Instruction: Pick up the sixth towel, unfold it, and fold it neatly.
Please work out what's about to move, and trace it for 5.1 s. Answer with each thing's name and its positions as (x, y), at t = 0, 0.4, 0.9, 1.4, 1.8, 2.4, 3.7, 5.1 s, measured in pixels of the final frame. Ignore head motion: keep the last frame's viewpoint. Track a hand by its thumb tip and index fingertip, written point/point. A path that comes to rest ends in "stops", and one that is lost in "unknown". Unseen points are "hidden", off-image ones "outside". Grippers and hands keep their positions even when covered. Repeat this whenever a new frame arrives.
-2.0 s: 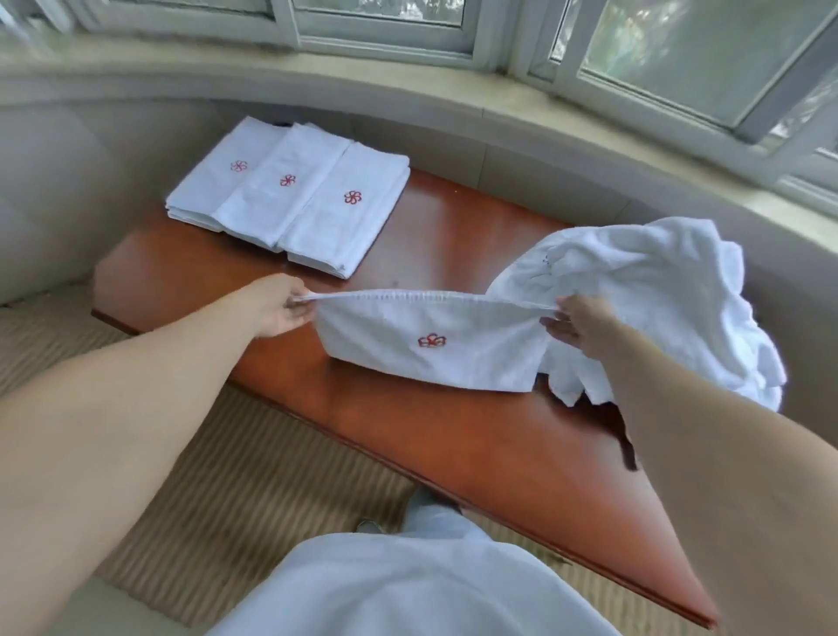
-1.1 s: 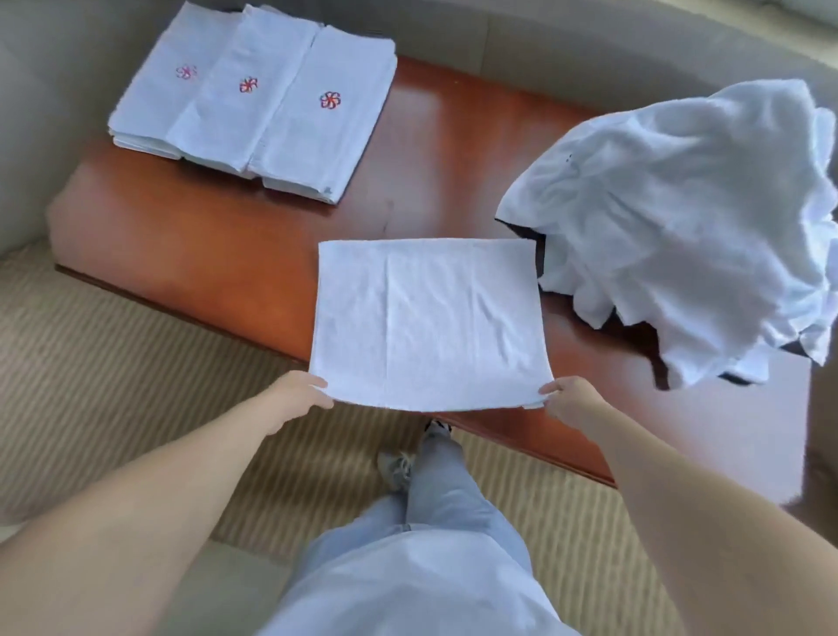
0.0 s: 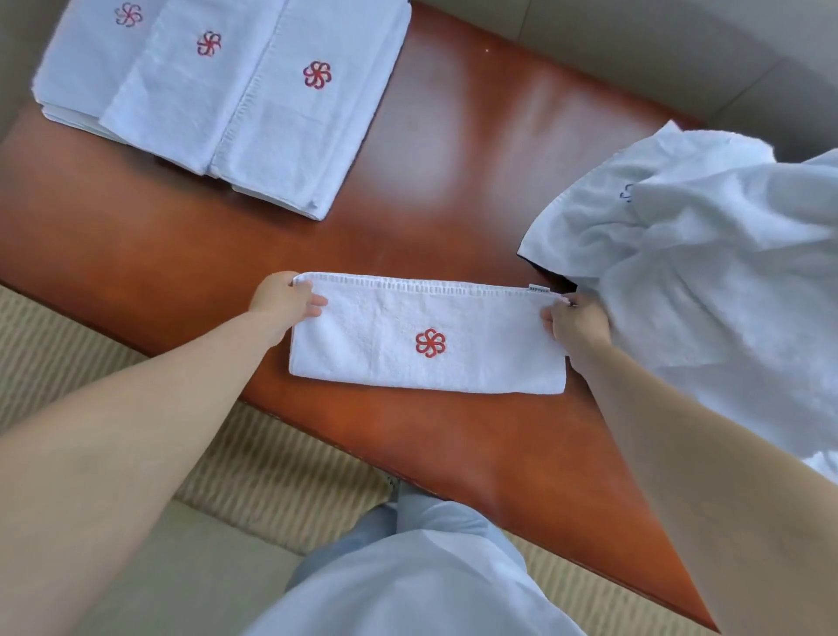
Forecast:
white towel with red flower logo: (429, 336) (429, 334) (430, 335) (428, 326) (437, 333) (431, 339) (166, 255) outside
left hand: (305, 280)/(305, 279) (402, 329)/(402, 295) (369, 337)/(371, 301) (407, 342)/(418, 313) (528, 318)/(538, 276) (543, 303)/(553, 308) outside outside
right hand: (562, 312)/(548, 314) (463, 328)/(478, 297) (514, 345)/(526, 313) (532, 382)/(534, 360) (546, 382)/(557, 389) (544, 382)/(561, 364) outside outside

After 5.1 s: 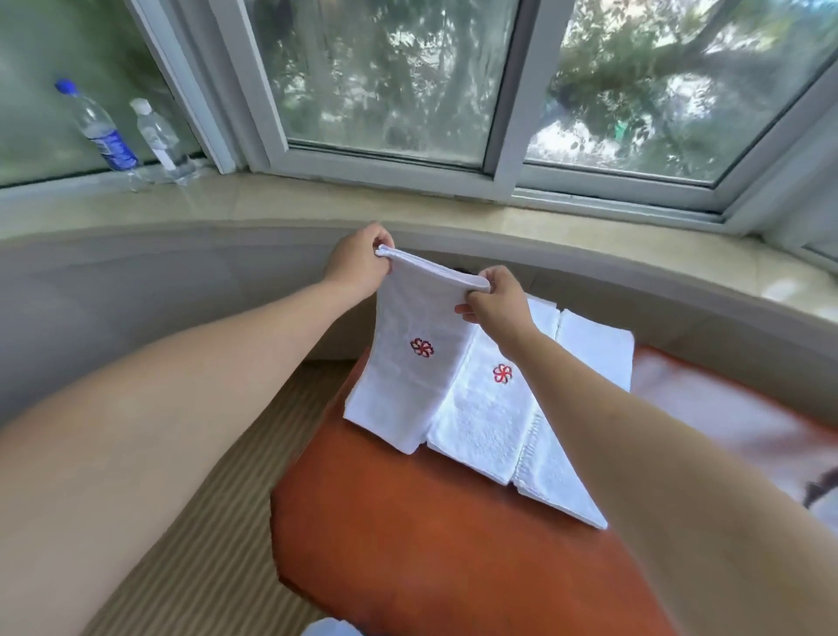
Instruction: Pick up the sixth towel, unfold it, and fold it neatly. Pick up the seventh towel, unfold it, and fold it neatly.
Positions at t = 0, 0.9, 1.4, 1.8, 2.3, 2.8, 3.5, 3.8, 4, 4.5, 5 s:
left hand: (379, 263)/(390, 255) (416, 290)/(423, 273) (392, 341)/(407, 319) (380, 413)/(405, 388) (385, 478)/(408, 455) outside outside outside outside outside outside
right hand: (475, 299)/(476, 285) (456, 307)/(469, 282) (451, 359)/(450, 342) (420, 427)/(425, 397) (430, 499)/(437, 467) outside outside outside outside outside outside

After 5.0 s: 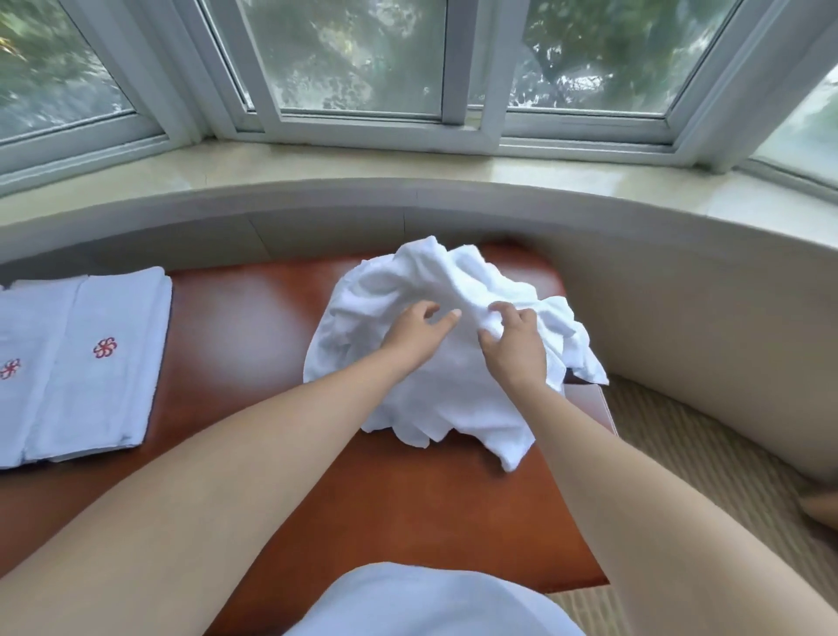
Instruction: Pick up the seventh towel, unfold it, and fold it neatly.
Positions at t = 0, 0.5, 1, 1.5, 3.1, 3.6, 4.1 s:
white towel with red flower logo: (458, 334) (422, 347) (362, 412) (161, 567) (277, 503) (249, 501) (213, 498)
left hand: (458, 309)/(437, 303) (400, 356)/(402, 351) (247, 475)/(256, 469) (14, 541)/(26, 555) (148, 533)/(134, 558) unknown
right hand: (487, 332)/(493, 312) (431, 397)/(433, 397) (290, 521)/(294, 517) (91, 565)/(89, 571) (349, 458)/(351, 457) unknown

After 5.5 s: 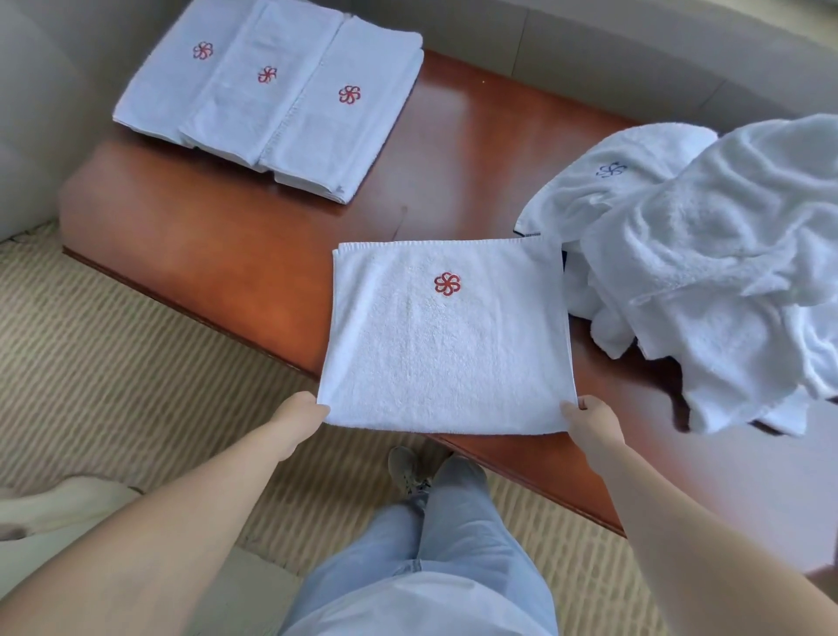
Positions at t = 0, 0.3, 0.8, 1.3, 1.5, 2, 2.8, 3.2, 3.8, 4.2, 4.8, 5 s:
white towel with red flower logo: (449, 337) (449, 339) (451, 347) (445, 351) (454, 391) (440, 297) (439, 279) (432, 243) (437, 279) stops
left hand: (318, 410)/(317, 417) (332, 417)/(332, 419) (316, 417)/(312, 411) (271, 371)/(275, 378) (250, 343)/(266, 348) (325, 301)/(331, 302) (334, 359)/(329, 358) (296, 200)/(299, 191) (316, 349)/(314, 348) (332, 345)/(327, 356) (319, 361)/(314, 362) (319, 361)/(314, 357)
right hand: (569, 406)/(567, 417) (570, 410)/(570, 420) (577, 427)/(582, 428) (634, 383)/(620, 388) (648, 352)/(644, 360) (548, 323)/(553, 314) (548, 366)/(550, 363) (582, 218)/(600, 217) (548, 363)/(550, 368) (545, 363)/(554, 368) (550, 367)/(548, 372) (550, 374)/(552, 375)

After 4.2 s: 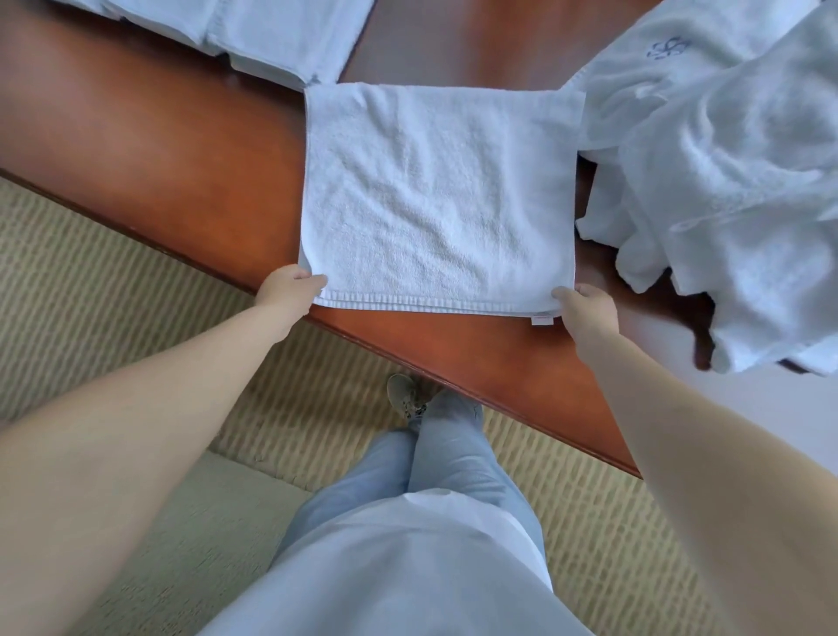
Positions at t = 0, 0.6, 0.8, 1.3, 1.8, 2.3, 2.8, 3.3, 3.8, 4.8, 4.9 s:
white towel with red flower logo: (440, 201) (439, 204) (439, 205) (438, 274) (440, 170) (436, 177) (428, 277) (425, 278) (425, 268) (438, 209) (437, 209)
left hand: (319, 279)/(314, 292) (305, 298)/(300, 298) (305, 298)/(299, 293) (293, 358)/(304, 356) (133, 35)/(146, 5) (252, 228)/(253, 227) (278, 357)/(271, 366) (288, 340)/(293, 335) (279, 339)/(282, 333) (297, 150)/(305, 144) (308, 148)/(316, 142)
right hand: (561, 298)/(571, 304) (566, 303)/(563, 308) (565, 310)/(567, 312) (588, 362)/(583, 366) (760, 21)/(771, 12) (641, 234)/(631, 236) (590, 354)/(587, 359) (536, 386)/(553, 387) (559, 375)/(560, 351) (588, 183)/(571, 193) (577, 185)/(562, 194)

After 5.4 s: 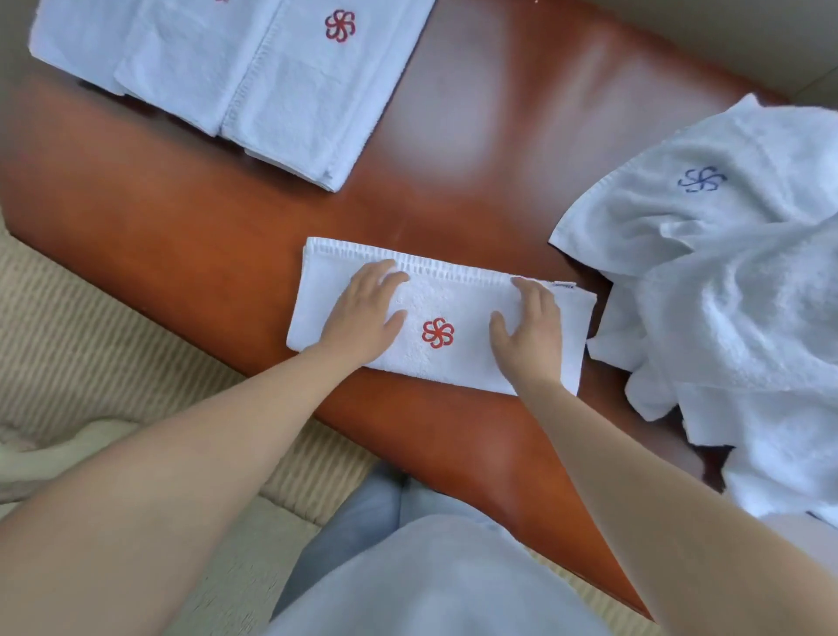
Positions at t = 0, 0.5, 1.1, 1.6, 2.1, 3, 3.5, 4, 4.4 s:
white towel with red flower logo: (439, 324) (438, 323) (441, 327) (460, 322) (450, 333) (41, 283) outside outside outside
left hand: (401, 310)/(404, 279) (387, 318)/(393, 281) (422, 339)/(432, 298) (557, 314)/(575, 269) (547, 307)/(557, 306) outside outside outside outside
right hand: (499, 315)/(513, 282) (487, 336)/(496, 299) (540, 380)/(534, 369) (564, 393)/(577, 409) (562, 390)/(574, 388) (41, 168)/(35, 143) outside outside outside

